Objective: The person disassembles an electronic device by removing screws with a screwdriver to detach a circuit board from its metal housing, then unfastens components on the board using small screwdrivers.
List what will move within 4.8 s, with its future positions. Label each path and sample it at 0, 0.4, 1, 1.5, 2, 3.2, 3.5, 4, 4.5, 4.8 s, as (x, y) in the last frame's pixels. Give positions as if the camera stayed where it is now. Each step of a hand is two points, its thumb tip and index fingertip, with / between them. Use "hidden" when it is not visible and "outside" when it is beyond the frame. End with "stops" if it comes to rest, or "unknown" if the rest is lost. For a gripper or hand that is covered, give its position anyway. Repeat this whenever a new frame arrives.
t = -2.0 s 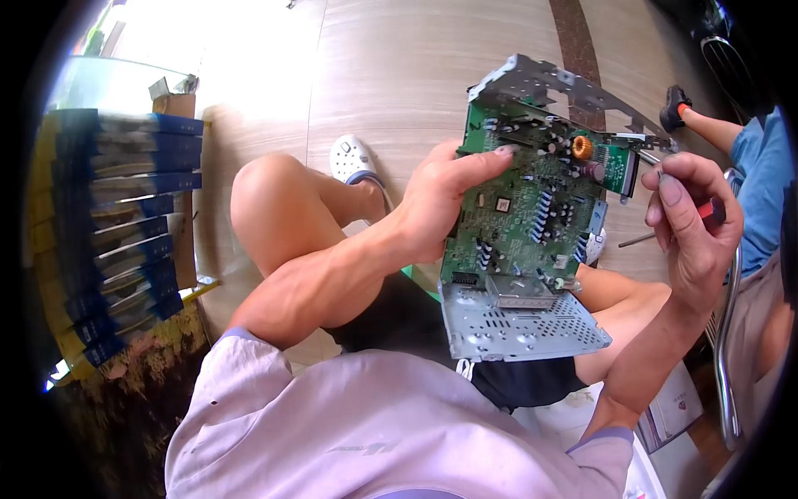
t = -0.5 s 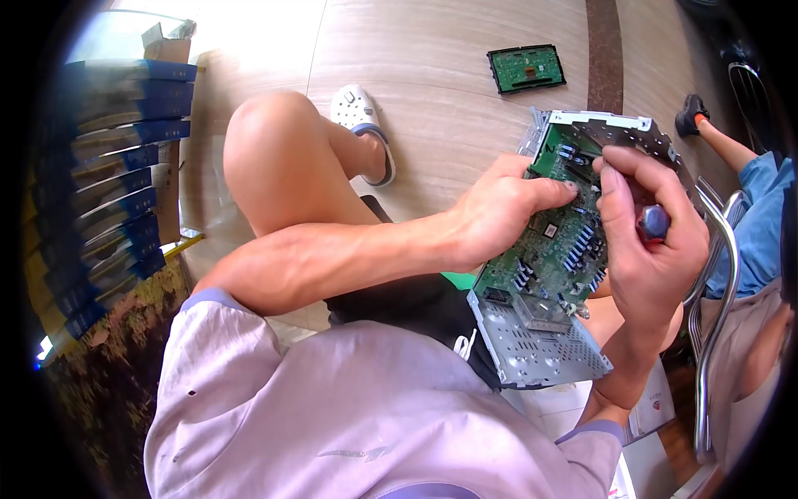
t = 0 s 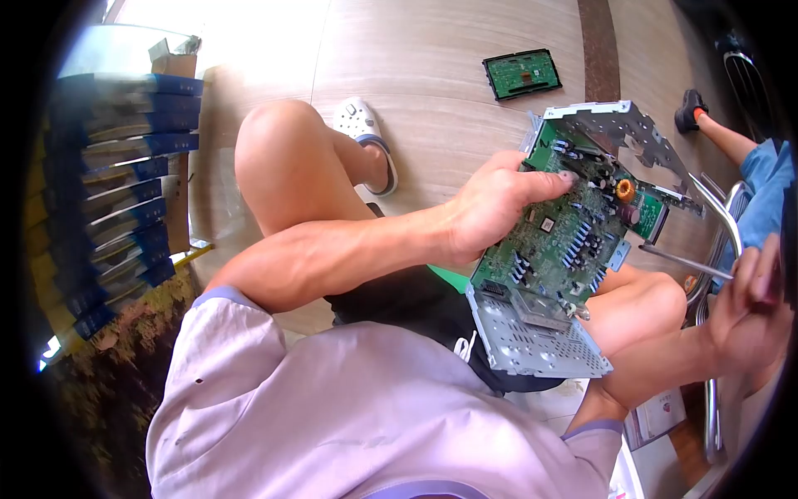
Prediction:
green circuit board in metal housing: (561, 237) (560, 222) (523, 181) (530, 202) (542, 283) (561, 222) (561, 236) (554, 240) stops
red-handled screwdriver: (736, 277) (748, 311) (661, 297) (653, 271) (692, 318) (645, 316) (683, 299) (663, 315) (576, 412) (572, 411)
left hand: (571, 175)/(596, 187) (566, 173)/(591, 187) (491, 130)/(532, 140) (508, 141)/(543, 159) (549, 227)/(572, 249) (538, 220)/(559, 188) (550, 264)/(554, 249) (518, 291)/(520, 292) (542, 385)/(561, 375) (539, 380)/(551, 375)

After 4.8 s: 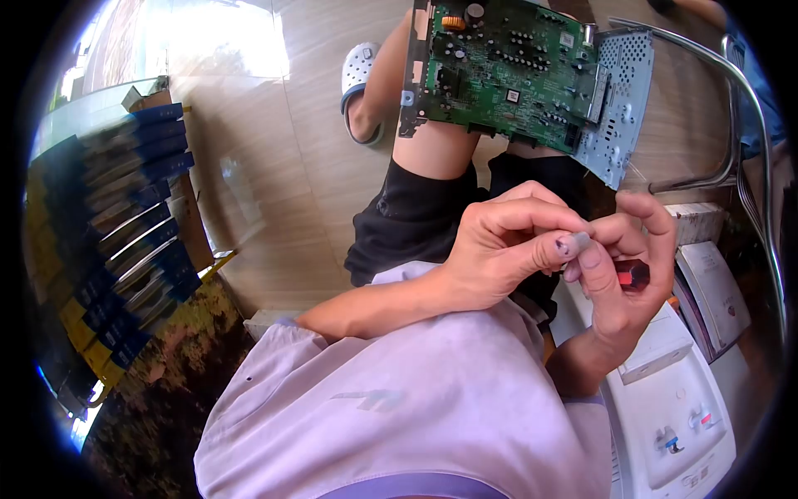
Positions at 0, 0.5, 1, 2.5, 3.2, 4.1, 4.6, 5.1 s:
red-handled screwdriver: (626, 274) (614, 284) (620, 289) (663, 269) (658, 265) (634, 273) (631, 272) (631, 257)
small metal screw: hidden hidden hidden (550, 184) (549, 177) (554, 165) (569, 163) (572, 157)
left hand: (566, 243)/(581, 232) (563, 229)/(568, 230) (562, 228)/(562, 244) (534, 160)/(550, 178) (533, 155)/(549, 174) (540, 142)/(549, 156) (558, 148)/(559, 155) (564, 177)/(565, 148)
right hand: (588, 243)/(622, 190) (575, 247)/(605, 210) (566, 261)/(601, 212) (746, 320)/(723, 315) (744, 341)/(737, 296) (682, 396)/(701, 334) (660, 406)/(685, 346) (660, 392)/(681, 325)

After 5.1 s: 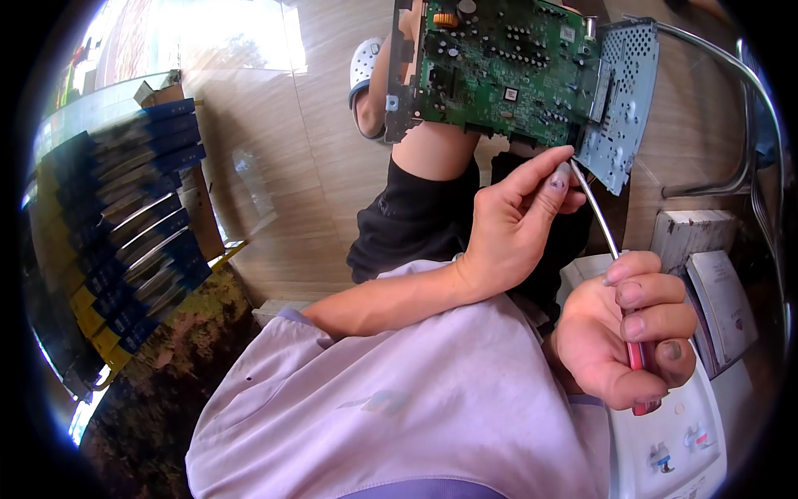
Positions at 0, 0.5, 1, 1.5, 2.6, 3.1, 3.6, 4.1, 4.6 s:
red-handled screwdriver: (622, 273) (682, 279) (678, 268) (656, 255) (649, 250) (667, 268) (675, 287) (678, 278) (676, 269)
small metal screw: (571, 160) (554, 157) (539, 154) (549, 154) (553, 156) (552, 162) (550, 223) stops
left hand: (561, 181)/(565, 150) (498, 173)/(502, 154) (530, 170)/(529, 153) (542, 167)/(537, 152) (547, 165)/(540, 166) (544, 173)/(544, 163) (536, 232)/(537, 226) (534, 222)/(538, 216) (536, 225)/(542, 217)
right hand: (640, 422)/(669, 355) (735, 355)/(727, 327) (731, 306)/(716, 291) (705, 261)/(683, 266) (692, 251)/(680, 244) (714, 276)/(695, 269) (749, 324)/(734, 305) (762, 310)/(748, 291) (764, 292)/(747, 278)

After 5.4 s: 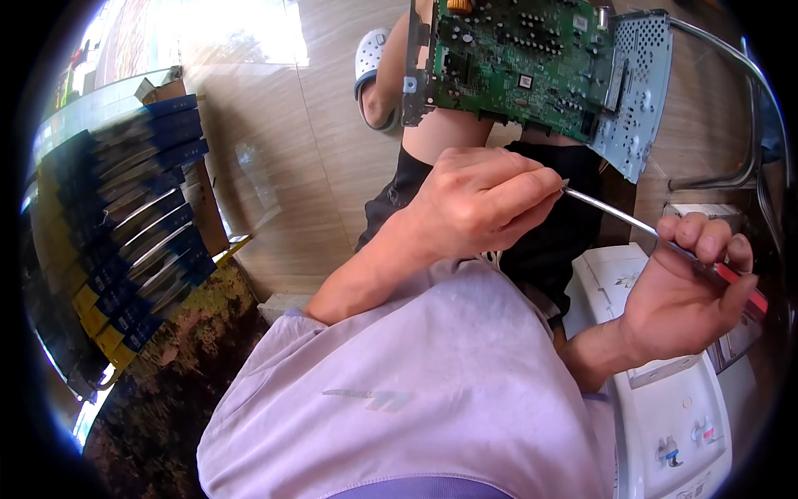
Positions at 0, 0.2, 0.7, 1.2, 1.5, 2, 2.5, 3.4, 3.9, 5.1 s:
red-handled screwdriver: (688, 252) (685, 256) (680, 260) (673, 258) (664, 255) (653, 260) (635, 256) (624, 240) (621, 235) (646, 192)
small metal screw: (564, 188) (556, 180) (569, 157) (584, 149) (588, 146) (579, 146) (585, 141) (581, 135) (578, 133) hidden
left hand: (544, 190)/(551, 182) (538, 184)/(547, 174) (556, 166)/(562, 152) (568, 156)/(578, 141) (572, 151)/(582, 136) (567, 152)/(577, 136) (568, 148)/(580, 133) (566, 147)/(572, 127) (561, 159)/(567, 128) (597, 181)/(612, 136)
right hand: (754, 300)/(736, 247) (735, 294)/(705, 240) (721, 294)/(692, 228) (704, 288)/(689, 229) (692, 288)/(680, 228) (661, 292)/(660, 236) (609, 275)/(643, 237) (589, 260)/(633, 223) (607, 263)/(631, 215) (669, 221)/(769, 248)

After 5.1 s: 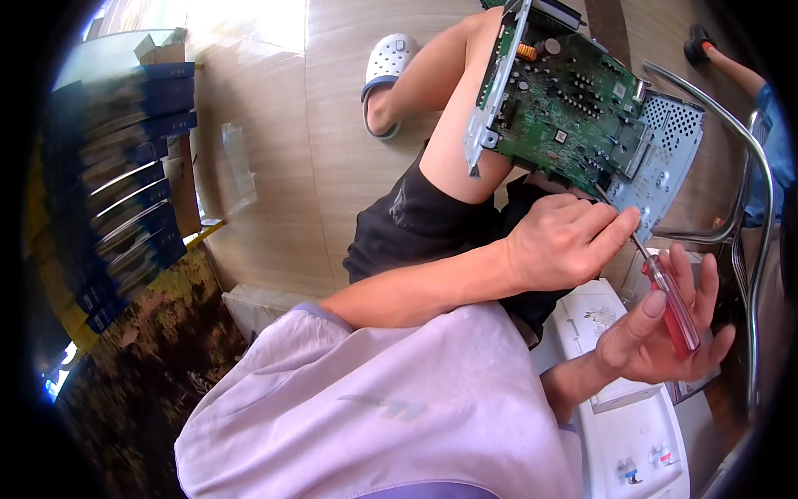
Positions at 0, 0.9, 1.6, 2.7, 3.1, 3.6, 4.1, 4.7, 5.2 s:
red-handled screwdriver: (653, 266) (663, 253) (663, 257) (660, 265) (665, 260) (667, 254) (664, 259) (665, 258) (667, 252)
left hand: (607, 240)/(630, 208) (601, 239)/(630, 202) (597, 237)/(625, 199) (557, 225)/(561, 211) stops
right hand: (669, 294)/(739, 320) (681, 278)/(732, 277) (683, 279)/(735, 274) (675, 291)/(726, 275) (674, 287)/(716, 272) (679, 274)/(716, 263) (679, 271)/(733, 260) (675, 279)/(727, 256) (677, 273)/(719, 261)

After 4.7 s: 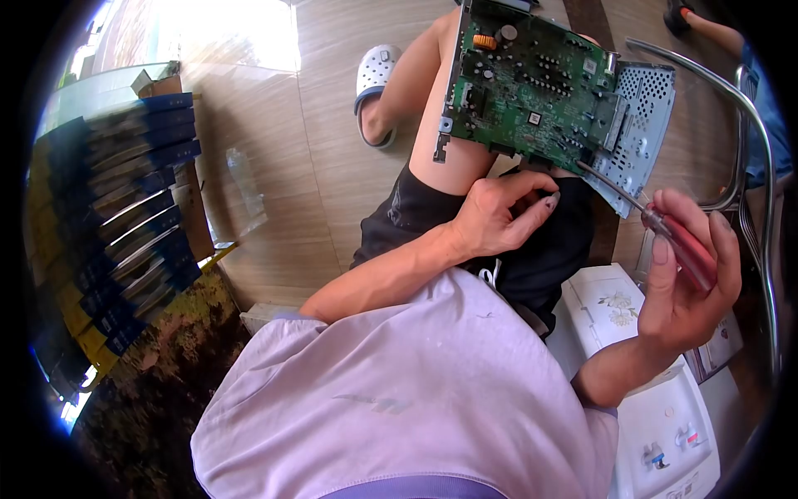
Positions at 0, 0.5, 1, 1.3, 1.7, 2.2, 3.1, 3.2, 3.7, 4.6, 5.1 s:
right hand: (666, 238)/(717, 204) (669, 233)/(711, 212) (665, 228)/(709, 209) (660, 228)/(718, 201) (662, 233)/(716, 204) (660, 244)/(698, 219) (662, 229)/(710, 206) (659, 229)/(713, 204) (662, 240)/(710, 208) (642, 236)/(682, 235) (645, 231)/(680, 235)

